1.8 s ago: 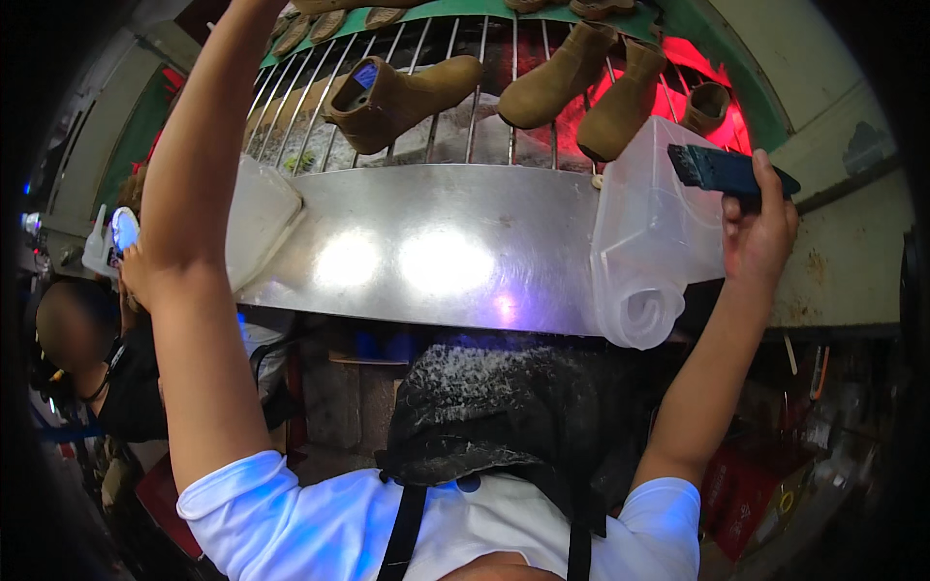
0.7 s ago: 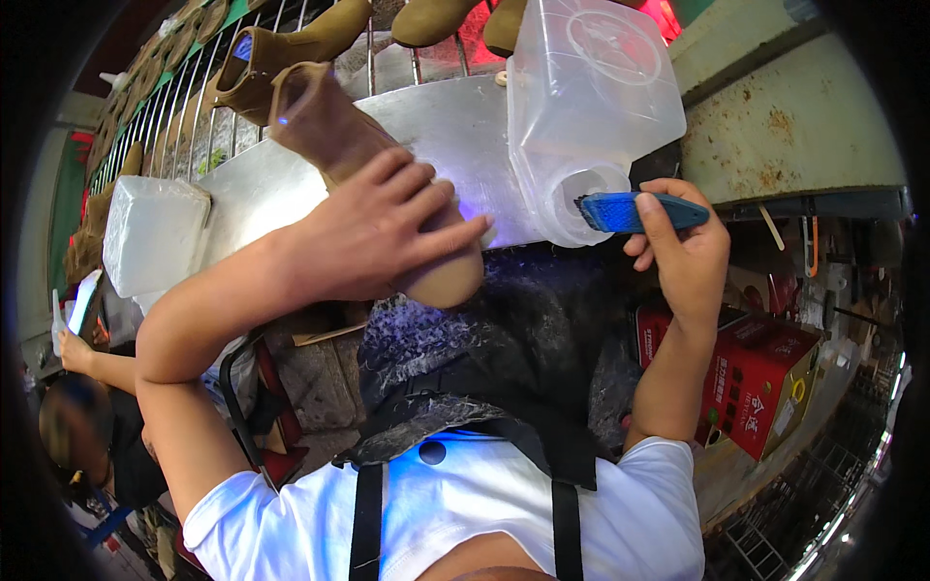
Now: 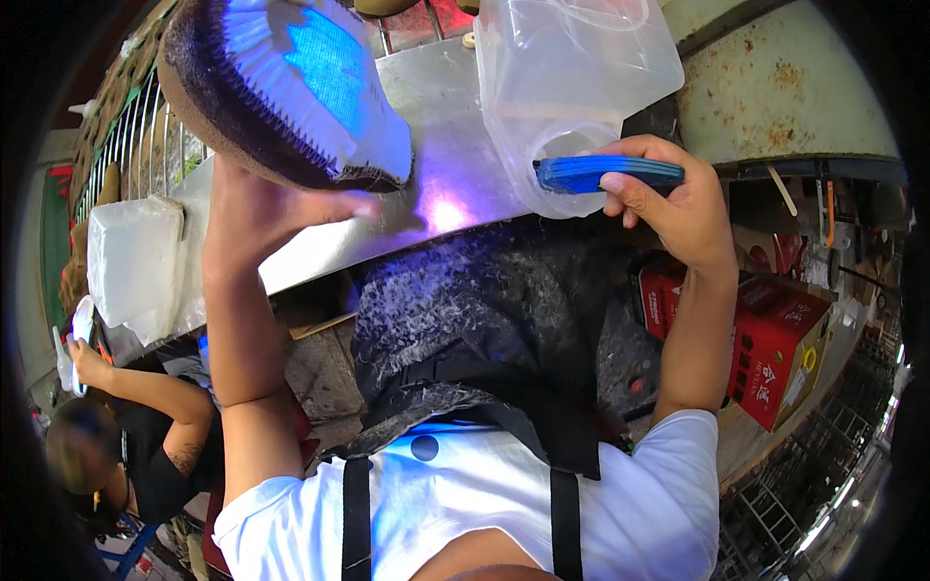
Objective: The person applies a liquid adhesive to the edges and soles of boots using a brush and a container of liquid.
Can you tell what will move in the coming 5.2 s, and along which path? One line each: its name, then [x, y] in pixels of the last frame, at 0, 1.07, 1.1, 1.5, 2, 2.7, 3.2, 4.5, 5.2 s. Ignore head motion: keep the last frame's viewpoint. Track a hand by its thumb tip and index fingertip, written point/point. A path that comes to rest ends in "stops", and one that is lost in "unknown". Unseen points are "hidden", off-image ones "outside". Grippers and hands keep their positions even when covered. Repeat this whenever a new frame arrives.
tan suede ankle boot: [291, 94] [343, 267] [343, 269] [343, 270] [342, 266] [336, 260] [342, 260] [373, 282] [372, 279]
blue-green glue brush: [607, 174] [461, 201] [454, 198] [456, 360] [459, 282] [470, 189] [456, 272] [520, 264] [550, 314]
left hand: [359, 196]/[298, 73] [350, 316]/[320, 297] [347, 323]/[323, 304] [370, 316]/[310, 336] [369, 317]/[310, 333] [375, 309]/[298, 322] [377, 314]/[312, 334] [379, 269]/[349, 259] [376, 263]/[356, 244]
right hand: [607, 176]/[600, 158] [512, 219]/[471, 207] [500, 214]/[460, 201] [484, 381]/[452, 342] [459, 301]/[455, 264] [465, 199]/[468, 169] [455, 291]/[452, 252] [549, 279]/[514, 258] [578, 334]/[549, 290]

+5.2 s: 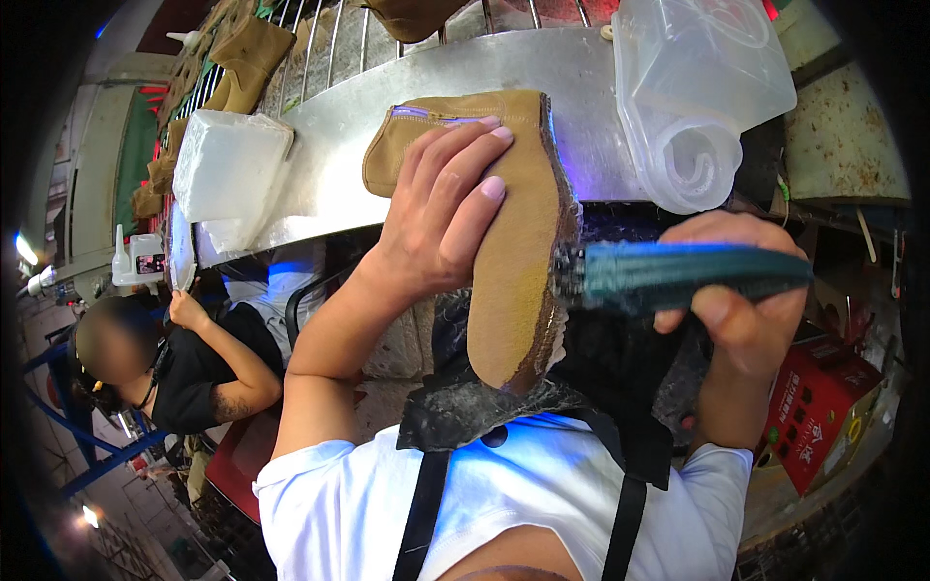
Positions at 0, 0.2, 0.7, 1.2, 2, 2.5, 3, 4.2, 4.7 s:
tan suede ankle boot: [501, 218] [506, 218] [545, 204] [595, 157] [561, 85] [559, 72] [550, 50] [413, 87] [418, 81]
blue-green glue brush: [680, 275] [681, 337] [691, 443] [805, 356] [703, 217] [772, 102] [699, 179] [728, 194] [729, 188]
left hand: [504, 207]/[498, 176] [508, 206]/[505, 170] [537, 205]/[545, 130] [570, 185]/[601, 64] [531, 186]/[567, 37] [504, 181]/outside [514, 170]/outside [462, 213]/[442, 101] [453, 193]/[414, 100]
right hand: [702, 298]/[682, 251] [675, 361]/[692, 320] [691, 453]/[714, 410] [792, 401]/[822, 356] [704, 253]/[711, 202] [794, 147]/[776, 42] [704, 200]/[692, 149] [724, 194]/[731, 184] [743, 187]/[735, 183]

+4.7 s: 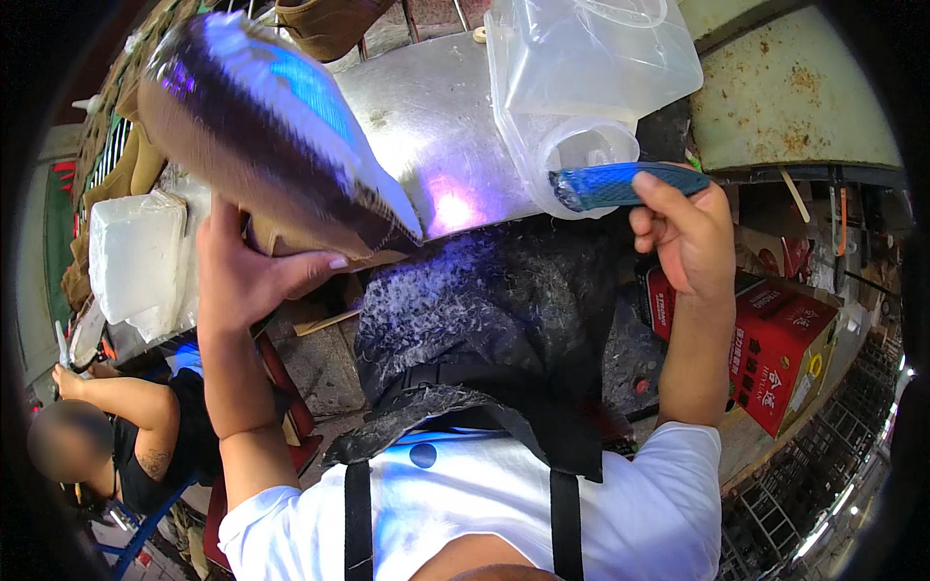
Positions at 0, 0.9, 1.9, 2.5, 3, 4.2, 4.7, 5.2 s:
tan suede ankle boot: [276, 145] [399, 255] [400, 266] [401, 259] [392, 253] [397, 257] [397, 242] [398, 241]
blue-green glue brush: [628, 184] [634, 274] [605, 324] [617, 270] [616, 338] [613, 320] [622, 384] [652, 375]
left hand: [333, 256]/[277, 167] [369, 309]/[368, 114] [376, 301]/[378, 122] [374, 289]/[384, 120] [366, 307]/[365, 109] [376, 271]/[389, 108] [363, 225]/[380, 110] [345, 166]/[394, 139]
right hand: [644, 181]/[635, 177] [665, 350]/[666, 248] [602, 360]/[615, 288] [664, 289]/[621, 240] [629, 365]/[617, 303] [638, 357]/[627, 293] [642, 410]/[627, 356] [651, 403]/[663, 363]

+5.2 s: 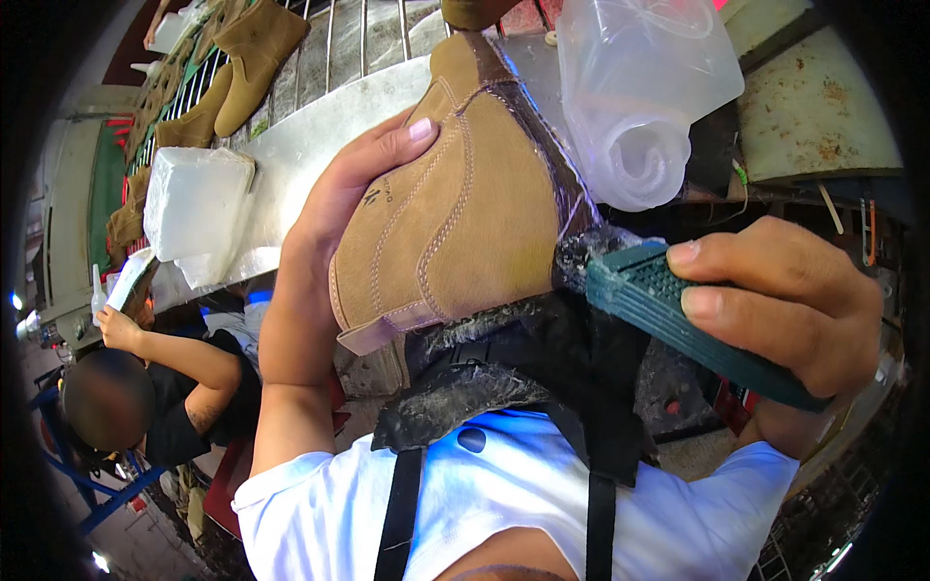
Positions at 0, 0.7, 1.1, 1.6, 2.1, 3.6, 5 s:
tan suede ankle boot: [465, 203] [450, 252] [469, 290] [463, 323] [472, 324] [460, 344] outside
blue-green glue brush: [690, 317] [819, 268] [845, 305] [775, 290] [726, 272] [687, 305] [739, 257]
left hand: [427, 126]/[467, 117] [467, 135]/[528, 132] [482, 232]/[549, 253] [471, 297]/[533, 333] [472, 306]/[529, 352] [469, 296]/[543, 357] outside
right hand: [689, 348]/[699, 302] [842, 311]/[817, 251] [848, 336]/[828, 278] [799, 343]/[765, 290] [752, 320]/[722, 274] [706, 325]/[679, 315] [777, 282]/[754, 245]

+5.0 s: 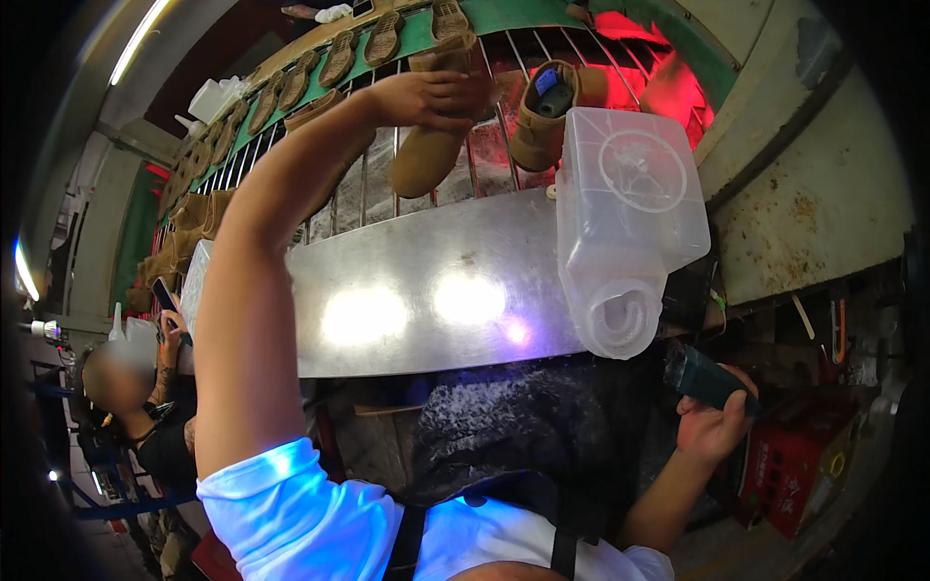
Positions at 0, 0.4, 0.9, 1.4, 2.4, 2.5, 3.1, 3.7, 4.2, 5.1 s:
tan suede ankle boot: [433, 123] [446, 126] [462, 112] [473, 96] [460, 156] stops
blue-green glue brush: [709, 381] [693, 378] [687, 373] [686, 383] [640, 333] [641, 333] [646, 325] [629, 343] [646, 337] [649, 357]
left hand: [440, 115]/[472, 121] [449, 121]/[487, 118] [489, 108]/[438, 80] [492, 101]/[458, 78] [550, 299]/[585, 279] stops
right hand: [742, 398]/[724, 367] [726, 402]/[713, 352] [717, 404]/[706, 358] [706, 406]/[707, 368] [634, 349]/[635, 316] [637, 350]/[635, 318] [652, 341]/[636, 318] [610, 353]/[640, 332] [639, 353]/[650, 331] [642, 357]/[655, 350]

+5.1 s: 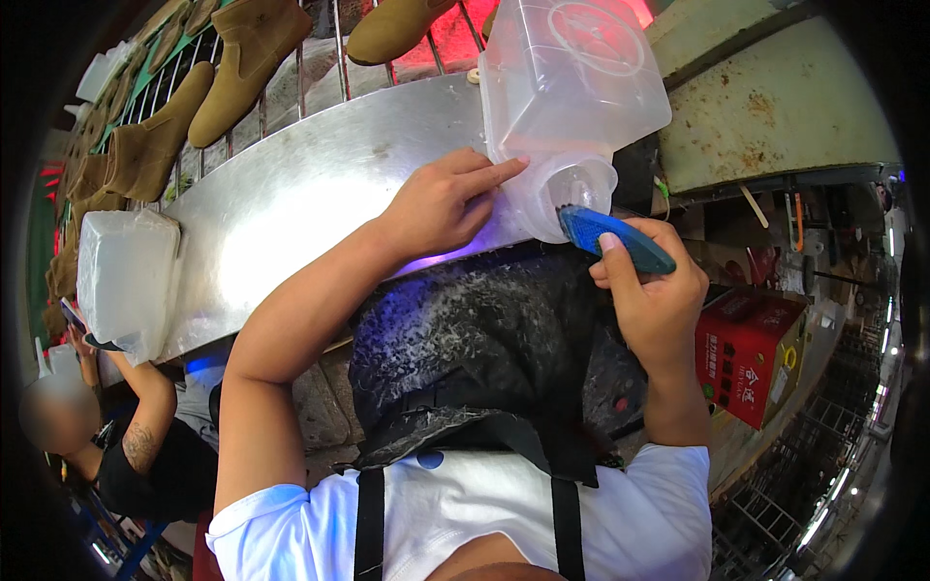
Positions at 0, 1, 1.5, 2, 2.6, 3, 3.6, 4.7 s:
blue-green glue brush: [615, 240] [636, 221] [631, 222] [637, 212] [632, 213] [675, 187] [632, 79] [633, 86]
left hand: [488, 195]/[526, 163] [494, 201]/[533, 169] [491, 200]/[530, 168] [495, 192]/[522, 162] [495, 193]/[522, 156] [496, 179]/[503, 166] [484, 163]/[492, 161] [491, 187]/[493, 182]
right hand: [607, 240]/[618, 233] [627, 238]/[641, 205] [627, 238]/[640, 209] [649, 208]/[644, 195] [649, 209]/[641, 197] [711, 148]/[683, 161] [621, 4]/[628, 43] [610, 30]/[631, 62]

